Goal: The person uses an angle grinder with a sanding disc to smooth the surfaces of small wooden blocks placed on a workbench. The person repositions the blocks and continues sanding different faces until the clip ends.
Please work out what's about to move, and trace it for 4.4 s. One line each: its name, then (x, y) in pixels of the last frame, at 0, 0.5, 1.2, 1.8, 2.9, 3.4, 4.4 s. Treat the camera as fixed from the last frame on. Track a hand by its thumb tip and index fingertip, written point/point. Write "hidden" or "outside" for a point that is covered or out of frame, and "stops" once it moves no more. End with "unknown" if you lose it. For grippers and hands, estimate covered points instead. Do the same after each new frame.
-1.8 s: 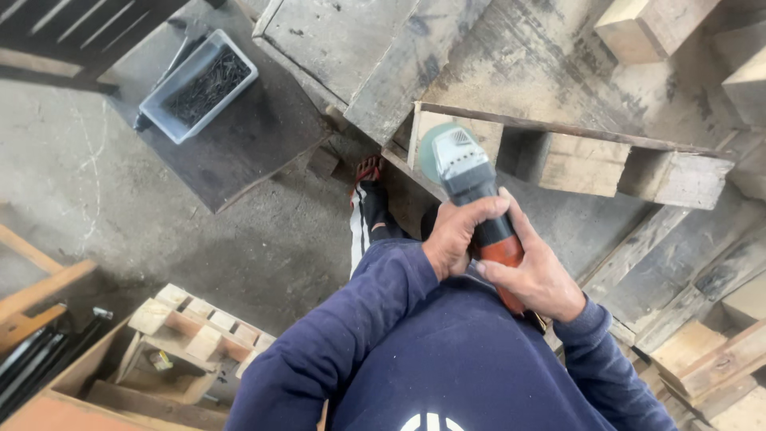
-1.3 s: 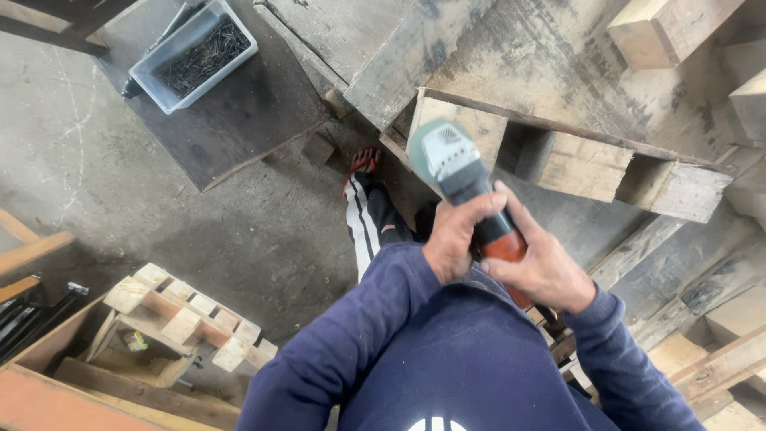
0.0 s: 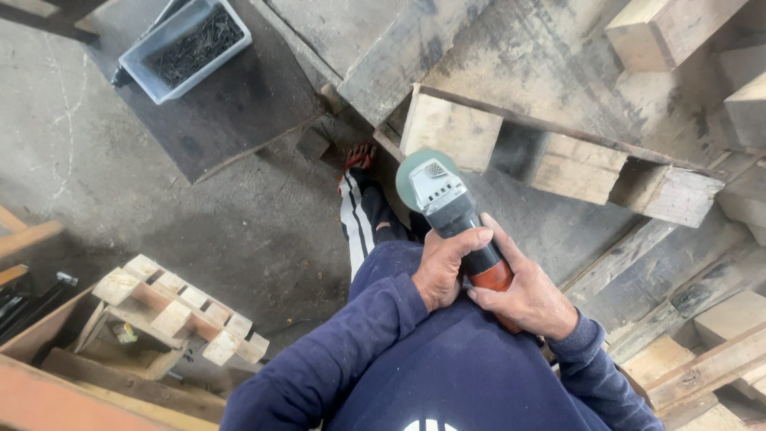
orange and black angle grinder: (461, 225) (488, 231) (523, 242) (476, 218) (529, 236) (522, 242) (506, 252)
left hand: (481, 233)/(482, 221) (511, 242)/(509, 229) (547, 258)/(544, 247) (494, 225)/(498, 217) (551, 252)/(547, 243) (545, 263)/(541, 251) (528, 270)/(526, 251)
right hand: (474, 293)/(487, 213) (494, 297)/(516, 224) (511, 307)/(553, 241) (476, 287)/(504, 209) (519, 305)/(558, 236) (510, 314)/(551, 245) (501, 320)/(533, 248)

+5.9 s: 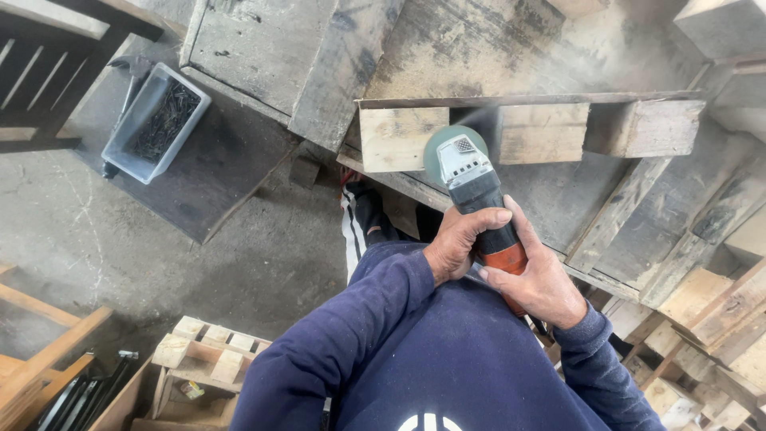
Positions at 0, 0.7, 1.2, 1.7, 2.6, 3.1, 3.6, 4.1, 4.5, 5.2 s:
orange and black angle grinder: (481, 202) (426, 191) (455, 187) (480, 188) (477, 187) (481, 187) (410, 183) (440, 174) (459, 176) (486, 173)
left hand: (503, 213)/(503, 204) (442, 195)/(449, 187) (474, 192)/(481, 184) (500, 197)/(502, 190) (499, 197)/(503, 191) (498, 197)/(499, 190) (425, 187)/(436, 178) (457, 180)/(463, 172) (481, 182)/(485, 178) (507, 183)/(508, 178)
right hand: (486, 273)/(512, 196) (446, 262)/(457, 178) (465, 255)/(484, 173) (484, 257)/(512, 181) (480, 259)/(510, 183) (478, 254)/(511, 174) (432, 251)/(437, 168) (454, 243)/(470, 163) (470, 244)/(490, 166) (485, 242)/(519, 169)

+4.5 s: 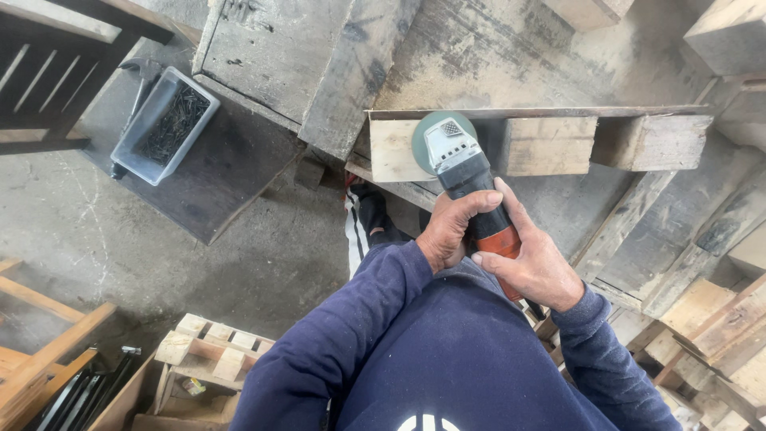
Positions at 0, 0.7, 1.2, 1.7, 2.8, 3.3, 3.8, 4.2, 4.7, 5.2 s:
orange and black angle grinder: (470, 188) (498, 185) (429, 176) (469, 185) (488, 202) (480, 208) (476, 199) (444, 205) (437, 200) (426, 216)
left hand: (493, 195)/(497, 189) (520, 196)/(520, 189) (445, 179)/(453, 173) (490, 193)/(493, 186) (511, 219)/(512, 210) (502, 213)/(505, 205) (495, 215)/(497, 206) (461, 212)/(467, 202) (456, 213)/(461, 208) (445, 220)/(449, 210)
right hand: (481, 257)/(502, 178) (496, 255)/(532, 181) (446, 248)/(464, 166) (474, 256)/(502, 179) (485, 276)/(521, 202) (483, 277)/(510, 200) (474, 272)/(508, 197) (452, 276)/(475, 194) (450, 278)/(474, 200) (438, 287)/(459, 200)

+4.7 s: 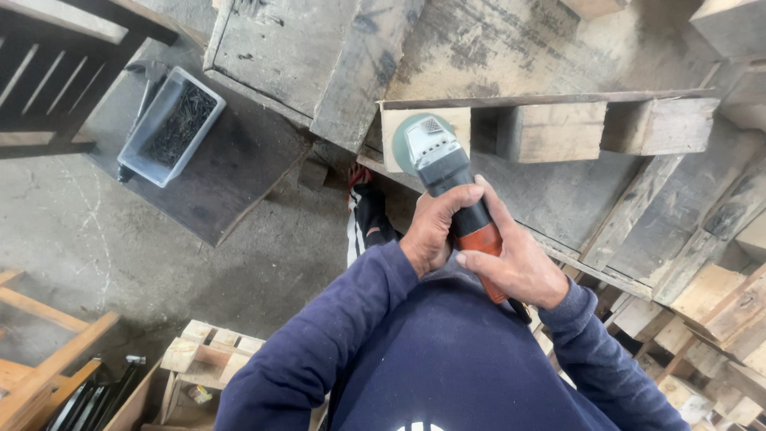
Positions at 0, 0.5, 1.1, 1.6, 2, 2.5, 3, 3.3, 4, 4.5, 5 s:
orange and black angle grinder: (454, 186) (444, 201) (482, 193) (497, 196) (505, 200) (571, 206) (567, 204) (572, 193) (575, 199) (594, 200) (586, 209)
left hand: (474, 198)/(477, 193) (464, 204)/(466, 196) (506, 203)/(506, 199) (521, 206)/(519, 199) (527, 208)/(525, 199) (597, 220)/(585, 211) (597, 213)/(582, 204) (601, 200)/(587, 192) (602, 209)/(591, 202) (620, 205)/(606, 197) (614, 219)/(600, 209)
right hand: (468, 263)/(490, 186) (458, 272)/(477, 185) (489, 267)/(518, 192) (501, 270)/(530, 189) (513, 274)/(538, 193) (572, 273)/(599, 203) (586, 269)/(594, 193) (583, 259)/(598, 185) (580, 263)/(600, 191) (614, 260)/(622, 187) (609, 272)/(607, 200)

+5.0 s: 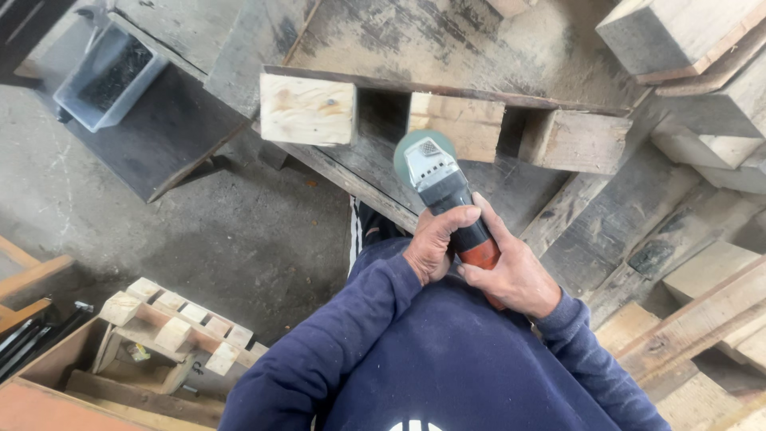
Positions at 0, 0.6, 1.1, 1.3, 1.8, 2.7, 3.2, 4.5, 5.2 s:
orange and black angle grinder: (452, 202) (489, 215) (460, 217) (481, 221) (519, 231) (488, 181) (488, 176) (506, 159) (535, 161)
left hand: (471, 214)/(475, 205) (511, 228)/(513, 219) (480, 228)/(483, 215) (502, 232)/(502, 220) (543, 245)/(542, 236) (512, 191)/(511, 189) (514, 180)/(511, 178) (531, 172)/(528, 172) (561, 180)/(557, 181)
right hand: (466, 274)/(481, 195) (489, 280)/(520, 208) (474, 286)/(488, 206) (489, 288)/(510, 212) (516, 298)/(549, 229) (488, 251)/(521, 174) (488, 245)/(518, 167) (504, 232)/(537, 165) (525, 237)/(565, 175)

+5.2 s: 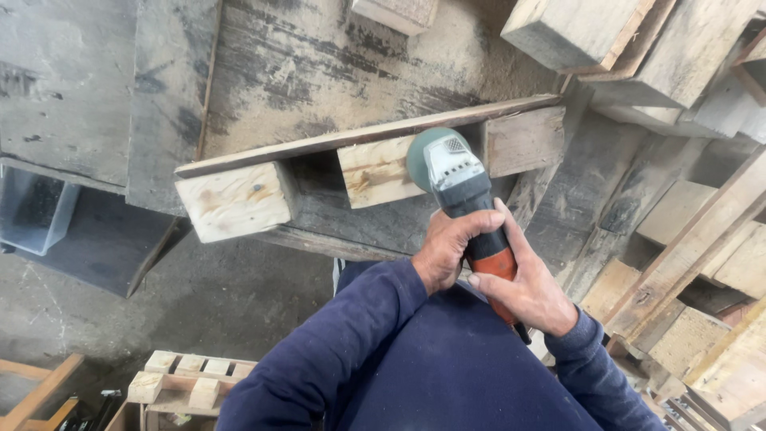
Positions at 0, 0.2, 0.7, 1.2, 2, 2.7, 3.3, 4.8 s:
orange and black angle grinder: (470, 204) (471, 224) (467, 213) (477, 239) (461, 262) (432, 254) (466, 250) (467, 265)
left hand: (495, 226)/(497, 216) (495, 228)/(494, 216) (491, 233)/(492, 223) (500, 257)/(498, 239) (484, 273)/(487, 256) (452, 267)/(454, 249) (487, 267)/(490, 249) (486, 284)/(491, 269)
right hand: (475, 284)/(504, 206) (476, 291)/(500, 210) (475, 290)/(501, 213) (484, 313)/(507, 231) (471, 332)/(490, 249) (451, 323)/(460, 240) (477, 320)/(498, 239) (468, 331)/(498, 256)

